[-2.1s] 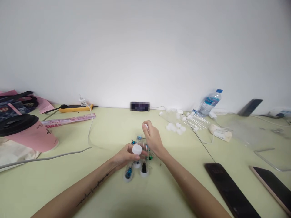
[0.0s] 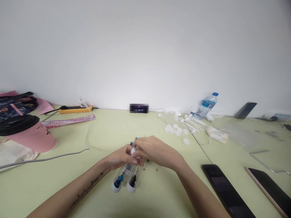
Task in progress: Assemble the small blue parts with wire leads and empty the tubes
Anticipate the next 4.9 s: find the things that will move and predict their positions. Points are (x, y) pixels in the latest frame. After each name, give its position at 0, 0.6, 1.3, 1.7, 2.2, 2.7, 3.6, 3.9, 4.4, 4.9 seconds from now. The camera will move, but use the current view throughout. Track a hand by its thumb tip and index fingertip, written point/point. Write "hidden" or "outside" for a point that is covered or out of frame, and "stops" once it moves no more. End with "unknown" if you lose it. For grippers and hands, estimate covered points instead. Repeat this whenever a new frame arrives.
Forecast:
bunch of clear plastic tubes with white end caps: (128, 171) (126, 166) (126, 164) (123, 165) (120, 167) (119, 162) (120, 159) (120, 163) (120, 163) (123, 160)
white plastic tube cap: (134, 151) (132, 146) (151, 128) (149, 142) (151, 139) (160, 128) (148, 143) hidden hidden hidden
blue metal part with wire leads: (119, 181) (115, 174) (115, 172) (110, 171) (108, 173) (107, 167) (110, 166) (110, 169) stops
black metal part with wire leads: (133, 181) (131, 175) (132, 174) (126, 179) (121, 180) (121, 172) (124, 169) (124, 172) (124, 170) (131, 166)
blue metal part with wire leads: hidden hidden (126, 162) (131, 155) (135, 148) (144, 137) hidden hidden hidden hidden
left hand: (137, 166)/(139, 164) (135, 158)/(136, 158) (135, 161)/(137, 162) (128, 170)/(132, 168) (129, 166)/(132, 167) (132, 150)/(130, 157) (131, 139)/(131, 149) (133, 142)/(132, 154) (134, 143)/(133, 153) (130, 140)/(131, 152)
right hand: (134, 154)/(140, 157) (132, 146)/(136, 147) (150, 122)/(146, 125) (141, 148)/(134, 149) (145, 147)/(141, 146) (153, 131)/(154, 133) (142, 150)/(134, 147) (140, 160)/(134, 160) (144, 152)/(137, 153) (138, 153)/(136, 156)

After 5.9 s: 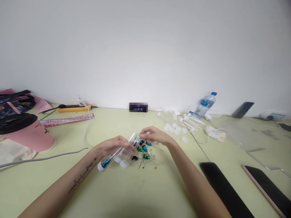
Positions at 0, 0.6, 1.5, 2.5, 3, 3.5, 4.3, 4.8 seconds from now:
bunch of clear plastic tubes with white end caps: (121, 153) (111, 154) (103, 149) (105, 143) (114, 143) (117, 150) (114, 147) (112, 145)
blue metal part with wire leads: (105, 163) (101, 162) (92, 153) (93, 145) (106, 152) (108, 159) (130, 137) (139, 128)
left hand: (129, 145)/(135, 150) (125, 153)/(120, 154) (113, 154)/(115, 152) (114, 149)/(116, 149) (123, 153)/(123, 150) (128, 139)/(126, 145) unknown
right hand: (141, 138)/(142, 139) (149, 138)/(147, 139) (138, 142)/(137, 144) (138, 151)/(136, 149) (136, 141)/(130, 132) (131, 148)/(126, 140) (129, 159)/(127, 157) (150, 123)/(148, 125)

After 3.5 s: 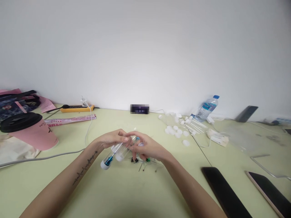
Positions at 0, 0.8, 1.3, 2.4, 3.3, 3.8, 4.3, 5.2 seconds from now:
bunch of clear plastic tubes with white end caps: (118, 151) (114, 148) (112, 147) (130, 140) (146, 125) (182, 119) hidden hidden
blue metal part with wire leads: (108, 160) (131, 139) (140, 130) hidden hidden hidden hidden hidden
right hand: (132, 150)/(126, 142) (129, 161)/(127, 160) (151, 125)/(149, 127) (134, 138)/(135, 132) (160, 128)/(160, 126) (189, 117)/(190, 114) (192, 123)/(189, 121) (169, 143)/(171, 144)

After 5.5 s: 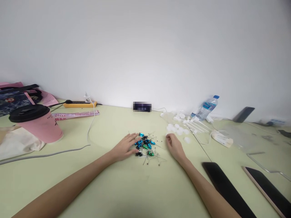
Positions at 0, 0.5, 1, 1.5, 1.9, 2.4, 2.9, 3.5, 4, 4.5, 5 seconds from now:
black metal part with wire leads: (139, 154) (139, 154) (141, 156) (150, 172) (152, 165) (152, 165) (152, 164) (162, 144) (182, 137) (179, 138) (173, 140)
blue metal part with wire leads: hidden hidden hidden (154, 143) (154, 143) (154, 143) (154, 143) (154, 143) (157, 144) (153, 153) (147, 151)
left hand: (138, 151)/(142, 138) (139, 153)/(144, 143) (133, 143)/(138, 139) (138, 151)/(137, 149) (137, 149)/(138, 147) (135, 148)/(136, 142) (137, 148)/(139, 141) (145, 160)/(149, 147) (179, 168)/(174, 143) (176, 189)/(171, 156) (165, 165)/(162, 149)
right hand: (168, 139)/(167, 137) (164, 142)/(160, 137) (152, 160)/(145, 156) (149, 161)/(146, 156) (155, 154)/(149, 151) (160, 150)/(153, 147) (157, 157)/(154, 161) (161, 148)/(160, 149) (177, 137)/(180, 134) (175, 137)/(177, 135) (169, 140)/(170, 138)

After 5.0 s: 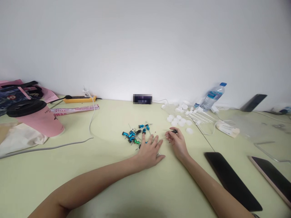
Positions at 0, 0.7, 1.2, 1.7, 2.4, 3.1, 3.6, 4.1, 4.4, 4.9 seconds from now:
white plastic tube cap: (175, 123) (175, 123) (175, 123) (156, 136) (135, 169) stops
black metal part with wire leads: (174, 131) (166, 138) (152, 148) (136, 140) (141, 157) (141, 155) (141, 154) (141, 154) (141, 153) (141, 155)
left hand: (166, 156)/(163, 140) (153, 139)/(153, 126) (147, 153)/(143, 153) (133, 141)/(133, 148) (141, 159)/(141, 156) (138, 158)/(138, 157) stops
right hand: (170, 131)/(171, 130) (165, 134)/(163, 137) (158, 136)/(152, 136) (160, 140)/(158, 142) (147, 152)/(149, 168) (144, 158)/(144, 153) (146, 155)/(145, 154) (147, 153)/(145, 150) (146, 155)/(146, 147) (148, 151)/(147, 158)

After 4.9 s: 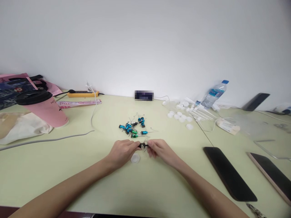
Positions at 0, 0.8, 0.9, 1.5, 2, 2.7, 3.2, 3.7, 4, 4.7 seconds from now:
black metal part with wire leads: (141, 145) (141, 145) (141, 144) (138, 140) (138, 137) (144, 141) (160, 129) (164, 130) (164, 130) hidden
small black end screw: (146, 145) (146, 145) (147, 143) (151, 140) (171, 128) (173, 129) stops
blue metal part with wire leads: (144, 133) (144, 133) (144, 133) (144, 133) (144, 133) (144, 133) (144, 133) (144, 129) (145, 128) (159, 134)
left hand: (140, 147)/(138, 147) (140, 147)/(137, 149) (140, 145)/(135, 151) (138, 140)/(135, 149) (137, 138)/(135, 144) (139, 141)/(139, 139) (134, 139)/(137, 138) (149, 133)/(148, 134) (146, 124)/(147, 127) (157, 132)/(155, 130)
right hand: (148, 141)/(148, 148) (147, 142)/(148, 147) (147, 145)/(148, 144) (152, 141)/(152, 140) (171, 128)/(169, 128) (146, 143)/(145, 142) (159, 131)/(158, 132) (164, 131)/(165, 134) (163, 131)/(163, 133) (161, 129)/(160, 142)

